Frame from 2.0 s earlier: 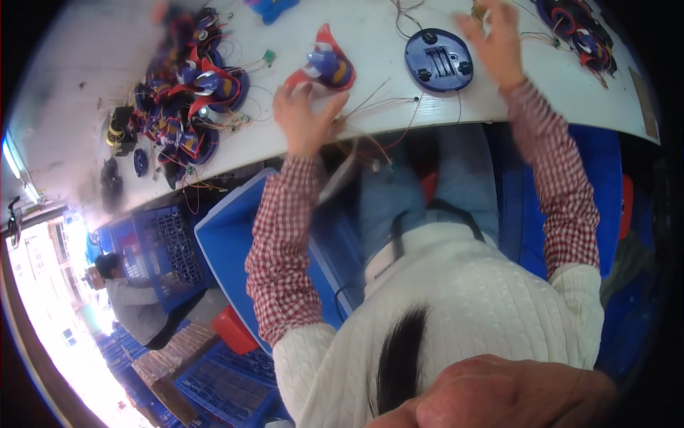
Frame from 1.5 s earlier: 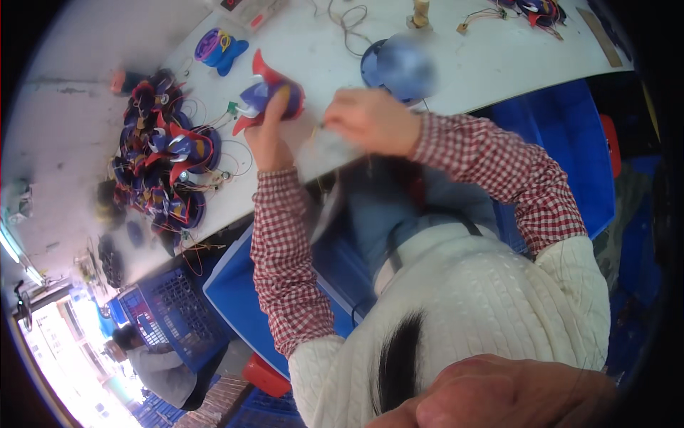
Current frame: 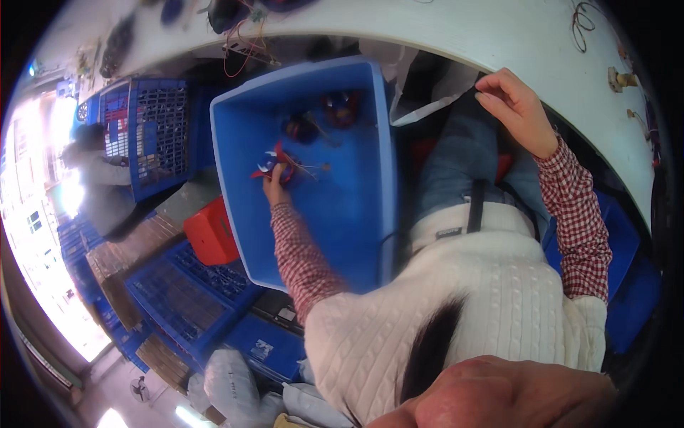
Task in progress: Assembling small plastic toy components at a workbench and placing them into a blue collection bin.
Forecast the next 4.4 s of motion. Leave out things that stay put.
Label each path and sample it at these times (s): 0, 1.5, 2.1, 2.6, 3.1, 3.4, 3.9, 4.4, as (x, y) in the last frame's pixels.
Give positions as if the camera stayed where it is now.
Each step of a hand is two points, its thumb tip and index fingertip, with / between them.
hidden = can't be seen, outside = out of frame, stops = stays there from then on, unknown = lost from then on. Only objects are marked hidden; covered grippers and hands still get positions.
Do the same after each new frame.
red and purple toy shell: (277, 167) (295, 109) hidden hidden hidden hidden hidden hidden
oval blue toy base: hidden hidden hidden hidden hidden hidden (640, 158) (620, 117)
small circuit board with wires: hidden hidden hidden hidden hidden (649, 176) (607, 149) (523, 117)
left hand: (278, 167)/(274, 163) (303, 120)/(284, 114) unknown
right hand: (488, 102)/(482, 89) (525, 130)/(529, 117) unknown

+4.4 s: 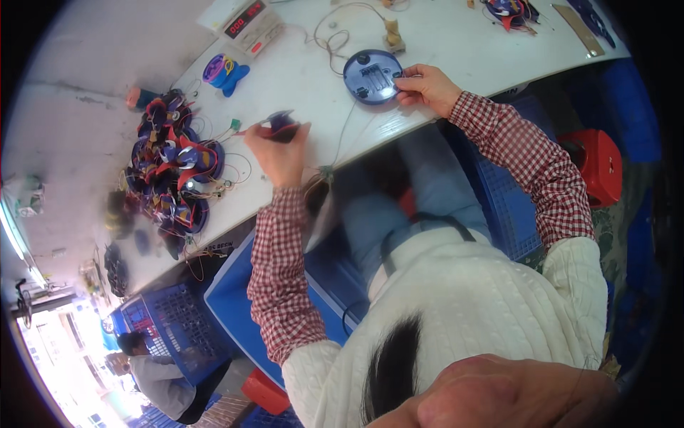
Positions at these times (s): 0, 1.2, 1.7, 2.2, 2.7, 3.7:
wooden test plug with white cap: (393, 36) (411, 74) (405, 87) (396, 77) (413, 73) (413, 73)
oval blue toy base: (373, 77) (406, 94) (396, 89) (400, 93) (413, 80) (413, 80)
red and purple toy shell: (279, 128) (296, 124) stops
small circuit board with wires: (325, 172) (325, 172) (325, 172) (325, 172) (325, 172) (352, 157)
left hand: (303, 127)/(257, 122) (384, 100)/(369, 93) (374, 97)/(367, 89) (373, 99)/(364, 91) (326, 213)/(311, 201) (347, 234)/(345, 220)
right hand: (397, 79)/(396, 79) (411, 78)/(407, 68) (404, 92)/(403, 82) (391, 87)/(392, 77) (406, 195)/(398, 184) (347, 149)/(354, 143)

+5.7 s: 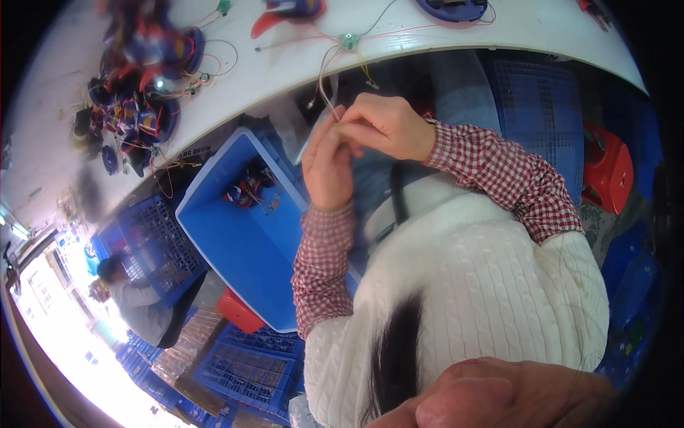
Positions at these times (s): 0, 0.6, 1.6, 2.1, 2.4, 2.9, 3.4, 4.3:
small circuit board with wires: (348, 42) (343, 50) (341, 32) (340, 34) (342, 34) (341, 36) (359, 31) (363, 28)
left hand: (335, 129)/(343, 109) (323, 113)/(306, 90) (340, 36)/(342, 26) (336, 36)/(340, 26) (300, 85)/(291, 63) (303, 119)/(313, 115) (340, 114)/(344, 118) (346, 108)/(352, 119)
right hand: (351, 133)/(346, 121) (374, 96)/(367, 70) (400, 140)/(399, 132) (401, 132)/(401, 128) (401, 125)/(400, 124) (396, 121)/(394, 121) (366, 122)/(365, 114) (371, 120)/(373, 113)

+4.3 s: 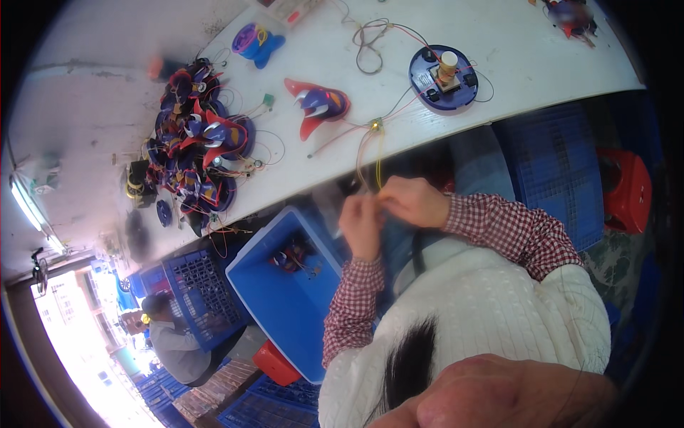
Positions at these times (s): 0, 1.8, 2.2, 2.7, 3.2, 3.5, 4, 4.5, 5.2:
wooden test plug with white cap: (447, 71) (447, 71) (447, 71) (439, 70) (463, 18) (461, 28) (488, 27) stops
oval blue toy base: (444, 78) (444, 78) (444, 78) (437, 81) (436, 80) (441, 80) (441, 80) (441, 80) (427, 94)
red and purple toy shell: (320, 104) (320, 104) (320, 104) (320, 104) (320, 104) (320, 104) (319, 102) (385, 85) (398, 80)
small circuit board with wires: (376, 125) (374, 125) (369, 128) (369, 141) (369, 141) (369, 141) (365, 137) (425, 56) hidden
right hand: (386, 204)/(386, 199) (386, 202)/(386, 198) (392, 200)/(389, 188) (438, 78)/(431, 62) (447, 24)/(449, 17) (449, 18)/(458, 10) (372, 141)/(375, 134) (426, 59)/(427, 59) (423, 56)/(421, 48)

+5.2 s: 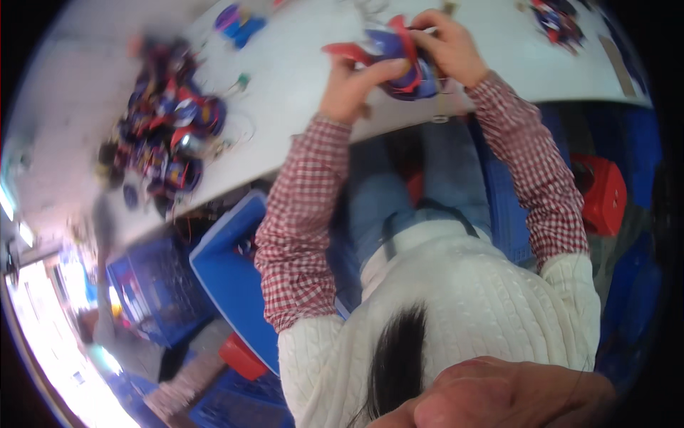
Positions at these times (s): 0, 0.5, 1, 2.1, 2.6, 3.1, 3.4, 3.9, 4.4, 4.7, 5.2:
wooden test plug with white cap: (448, 7) (448, 7) (448, 7) (448, 7) (448, 7) (448, 7) (448, 7) (448, 7) (550, 41) (535, 77) (529, 100)
oval blue toy base: (414, 75) (242, 273) (324, 228) hidden hidden hidden hidden hidden hidden hidden hidden
red and purple toy shell: (388, 53) (210, 290) (307, 230) hidden hidden hidden hidden hidden hidden hidden hidden
oval blue toy base: hidden hidden hidden (588, 46) (585, 46) (597, 85) (547, 93) (512, 109) (525, 127) (523, 100) (519, 105)
red and purple toy shell: (557, 25) (557, 25) (557, 25) (557, 25) (569, 31) (561, 108) (394, 88) (354, 76) (396, 71) stops
small circuit board with wires: hidden hidden hidden hidden hidden (564, 135) (410, 149) (377, 152) hidden hidden hidden
left hand: (401, 70)/(394, 55) (222, 300)/(205, 283) (319, 237)/(316, 228) (478, 128)/(479, 95) (579, 51)/(571, 16) (581, 132)/(603, 80) (397, 120)/(446, 40) (341, 66)/(372, 45) (483, 106)/(465, 76) (474, 71)/(459, 66) (477, 73)/(464, 69)
right hand: (415, 37)/(413, 29) (299, 176)/(285, 159) (338, 154)/(329, 147) (604, 57)/(601, 55) (594, 50)/(590, 48) (620, 108)/(613, 91) (587, 124)/(576, 106) (547, 138)/(539, 130) (541, 47)/(544, 44) (530, 83)/(532, 62) (518, 105)/(522, 91)

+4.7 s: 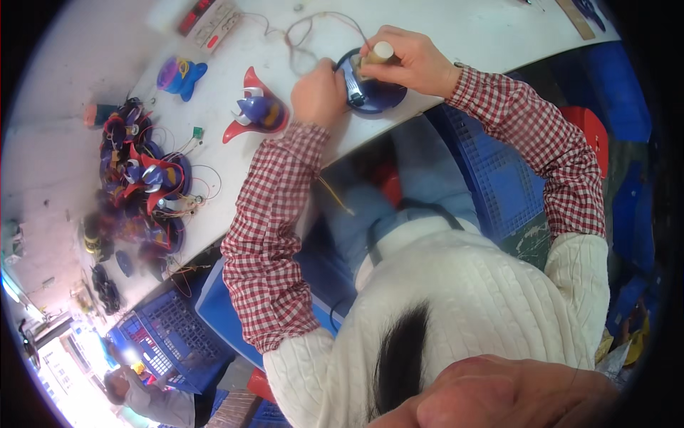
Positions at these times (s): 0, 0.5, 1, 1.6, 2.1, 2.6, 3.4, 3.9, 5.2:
wooden test plug with white cap: (373, 60) (376, 78) (381, 65) (385, 74) stops
oval blue toy base: (371, 81) (372, 85) (382, 81) stops
small circuit board with wires: hidden hidden (370, 113) (343, 129) (298, 165) (295, 156) (306, 169) (298, 161) (297, 150)
left hand: (336, 76)/(328, 76) (341, 75)/(334, 76) (342, 120)/(337, 112) (336, 133)/(336, 124) (349, 200)/(315, 189) (331, 222)/(332, 213) (340, 257)/(340, 244) (332, 237)/(333, 227) (368, 198)/(364, 184)
right hand: (369, 67)/(366, 51) (373, 84)/(371, 73) (370, 74)/(373, 64) (373, 133)/(363, 125) (370, 141)/(364, 140) (362, 124)/(358, 117) (313, 153)/(315, 155) (317, 149)/(317, 140) (380, 182)/(376, 178)

